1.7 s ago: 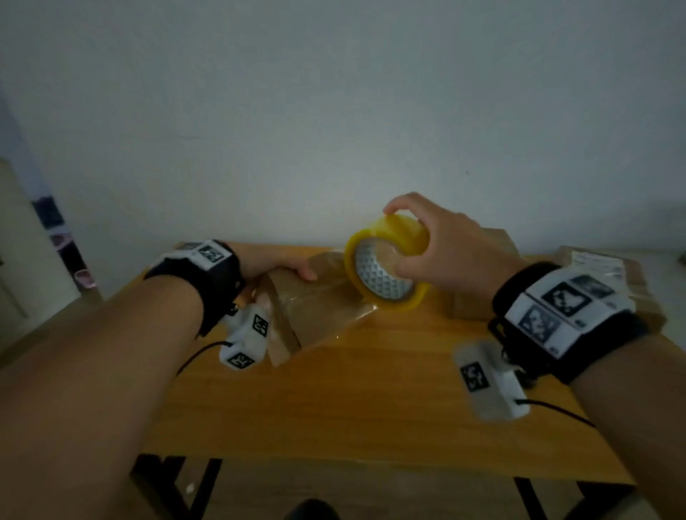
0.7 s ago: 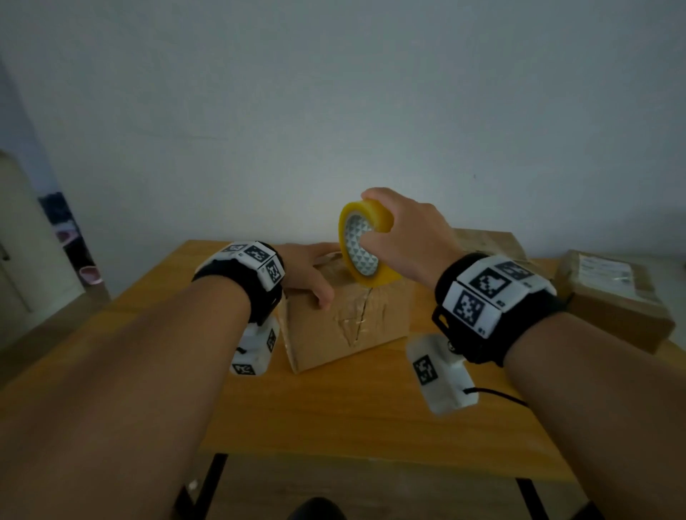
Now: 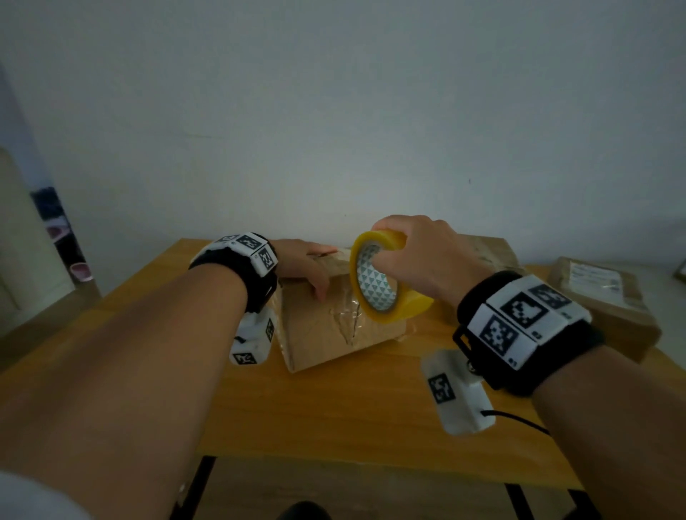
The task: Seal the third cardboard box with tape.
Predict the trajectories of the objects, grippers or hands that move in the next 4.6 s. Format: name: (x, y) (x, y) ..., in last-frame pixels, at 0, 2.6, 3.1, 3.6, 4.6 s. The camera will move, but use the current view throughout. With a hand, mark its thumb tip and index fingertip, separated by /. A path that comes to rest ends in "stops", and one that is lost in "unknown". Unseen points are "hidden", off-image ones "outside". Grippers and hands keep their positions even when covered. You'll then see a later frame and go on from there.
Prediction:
brown cardboard box: (338, 314) hidden hidden (346, 348) (344, 320)
yellow tape roll: (388, 277) (380, 274) (379, 282) (406, 318) (398, 298)
right hand: (373, 255)/(367, 230) (356, 257)/(369, 240) (351, 253)/(384, 253) (363, 278)/(393, 283) (374, 279)/(386, 273)

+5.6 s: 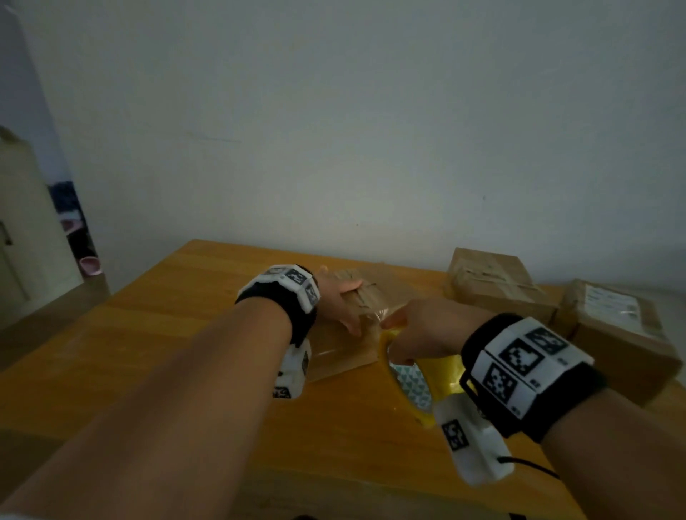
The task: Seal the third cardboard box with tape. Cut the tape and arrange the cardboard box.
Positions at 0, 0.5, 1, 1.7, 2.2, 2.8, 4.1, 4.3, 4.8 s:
brown cardboard box: (359, 319) (361, 319) (358, 316) (359, 310) (366, 307) (358, 300) (373, 302) stops
yellow tape roll: (423, 380) (424, 375) (424, 373) (406, 373) (411, 373) (387, 372) (382, 362) stops
left hand: (363, 330)/(357, 279) (377, 299)/(339, 265) (358, 295)/(340, 261) (330, 277)/(320, 290) (351, 336)/(363, 279) (327, 317)/(356, 272) (375, 318)/(371, 323) stops
right hand: (403, 357)/(388, 329) (401, 357)/(379, 326) (404, 358)/(379, 326) (367, 361)/(376, 305) (393, 365)/(382, 315) (356, 355)/(364, 308) (485, 373)/(504, 387) (499, 398)/(516, 394) (511, 384)/(544, 359)

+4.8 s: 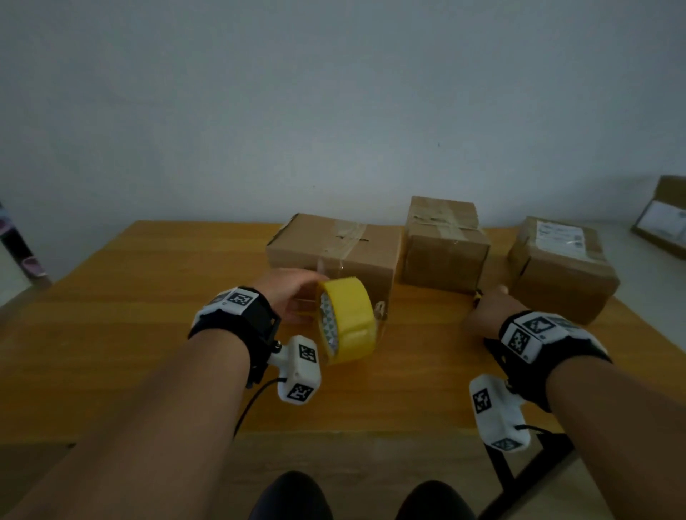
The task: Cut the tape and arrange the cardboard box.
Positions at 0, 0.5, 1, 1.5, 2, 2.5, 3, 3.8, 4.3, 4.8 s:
yellow tape roll: (345, 318) (343, 319) (344, 319) (343, 321) (340, 321) (340, 321) (340, 326) (324, 342) (306, 367) (279, 348)
black and yellow utility knife: (482, 306) (491, 317) (372, 257) (361, 273) (413, 301) (426, 317) hidden hidden hidden hidden
left hand: (330, 281)/(332, 285) (330, 281)/(327, 287) (328, 283)/(324, 286) (326, 282)/(323, 283) (321, 282)/(321, 285) (319, 283)/(323, 285) (320, 287)/(322, 287) (301, 298)/(299, 304) (295, 312)/(291, 312) (272, 294)/(267, 299)
right hand: (470, 323)/(500, 295) (454, 307)/(472, 318) (373, 267)/(366, 253) (379, 269)/(376, 278) (427, 306)/(432, 310) (428, 324)/(444, 320) (320, 275)/(328, 246) (326, 271)/(335, 244) stops

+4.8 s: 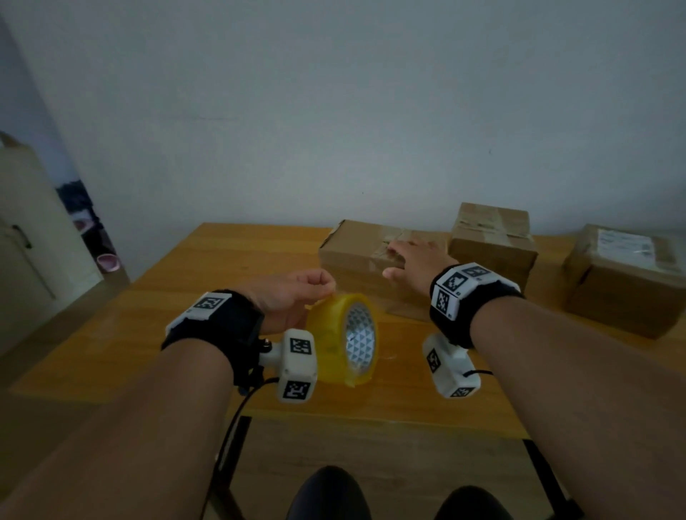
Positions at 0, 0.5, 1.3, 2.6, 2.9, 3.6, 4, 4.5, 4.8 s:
brown cardboard box: (382, 266) (381, 266) (384, 265) (382, 267) (382, 267) (402, 262) (397, 271) (403, 276) (408, 282)
yellow tape roll: (342, 339) (318, 334) (233, 219) (264, 263) (274, 275) stops
left hand: (336, 289)/(331, 294) (321, 284)/(319, 285) (207, 168)/(206, 170) (279, 240)/(263, 231) (317, 296)/(306, 250) (393, 241)/(372, 225) (392, 257)/(381, 226) (400, 251)/(381, 234) (424, 267)/(379, 232)
right hand: (384, 270)/(390, 247) (390, 282)/(389, 249) (404, 279)/(391, 249) (373, 197)/(387, 196) (413, 183)/(420, 164) (431, 171)/(433, 173) (423, 199)/(427, 199) (418, 230)/(421, 234) (421, 233)/(424, 237)

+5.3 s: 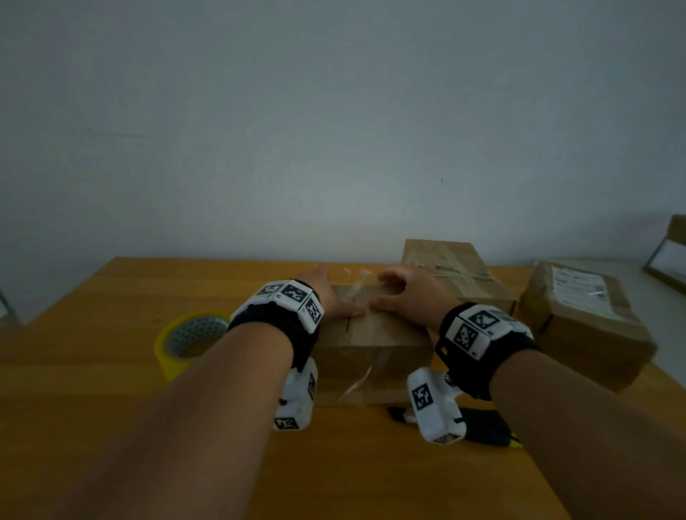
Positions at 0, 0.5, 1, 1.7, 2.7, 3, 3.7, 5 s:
brown cardboard box: (367, 344) (368, 352) (354, 353) (353, 353) (357, 353) (364, 356) (361, 359) (356, 356)
yellow tape roll: (194, 344) (194, 344) (194, 344) (194, 344) (194, 344) (194, 344) (194, 344) (233, 295)
left hand: (365, 309)/(325, 280) (354, 286)/(326, 294) (367, 315)/(347, 288) (346, 291)/(343, 275) (312, 314)/(309, 292) (302, 316)/(287, 320) (303, 328)/(302, 301) (237, 271)/(239, 273)
right hand: (367, 300)/(378, 277) (360, 294)/(359, 296) (358, 289)/(380, 310) (389, 266)/(393, 286) (410, 308)/(411, 343) (410, 298)/(412, 319) (359, 329)/(349, 326) (301, 308)/(301, 254)

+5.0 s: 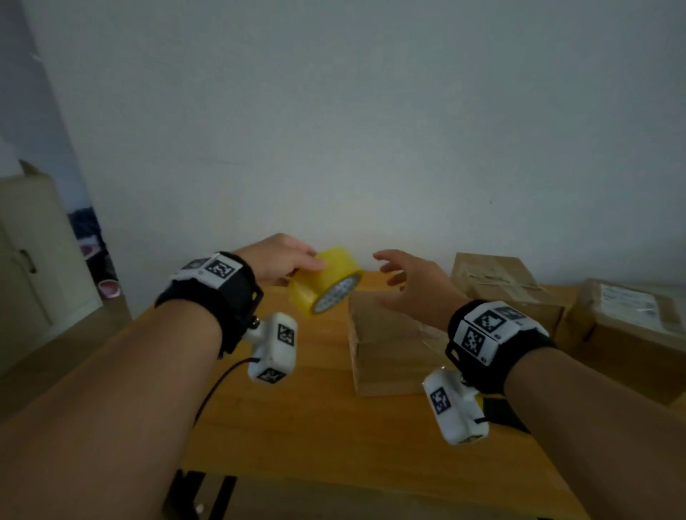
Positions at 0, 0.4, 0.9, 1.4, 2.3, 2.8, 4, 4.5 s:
yellow tape roll: (325, 281) (393, 262) (430, 252) (439, 256) (429, 228) (479, 275) (448, 263) (461, 283)
left hand: (326, 264)/(326, 266) (387, 249)/(392, 243) (393, 250)/(386, 256) (391, 259)/(386, 250) (381, 214)/(382, 225) (373, 265)/(372, 267) (325, 275)/(324, 275) (309, 299)/(313, 300)
right hand: (372, 296)/(372, 255) (411, 252)/(406, 262) (456, 251)/(448, 246) (456, 257)/(448, 260) (434, 280)/(453, 229) (504, 260)/(500, 243) (474, 267)/(472, 263) (484, 270)/(485, 257)

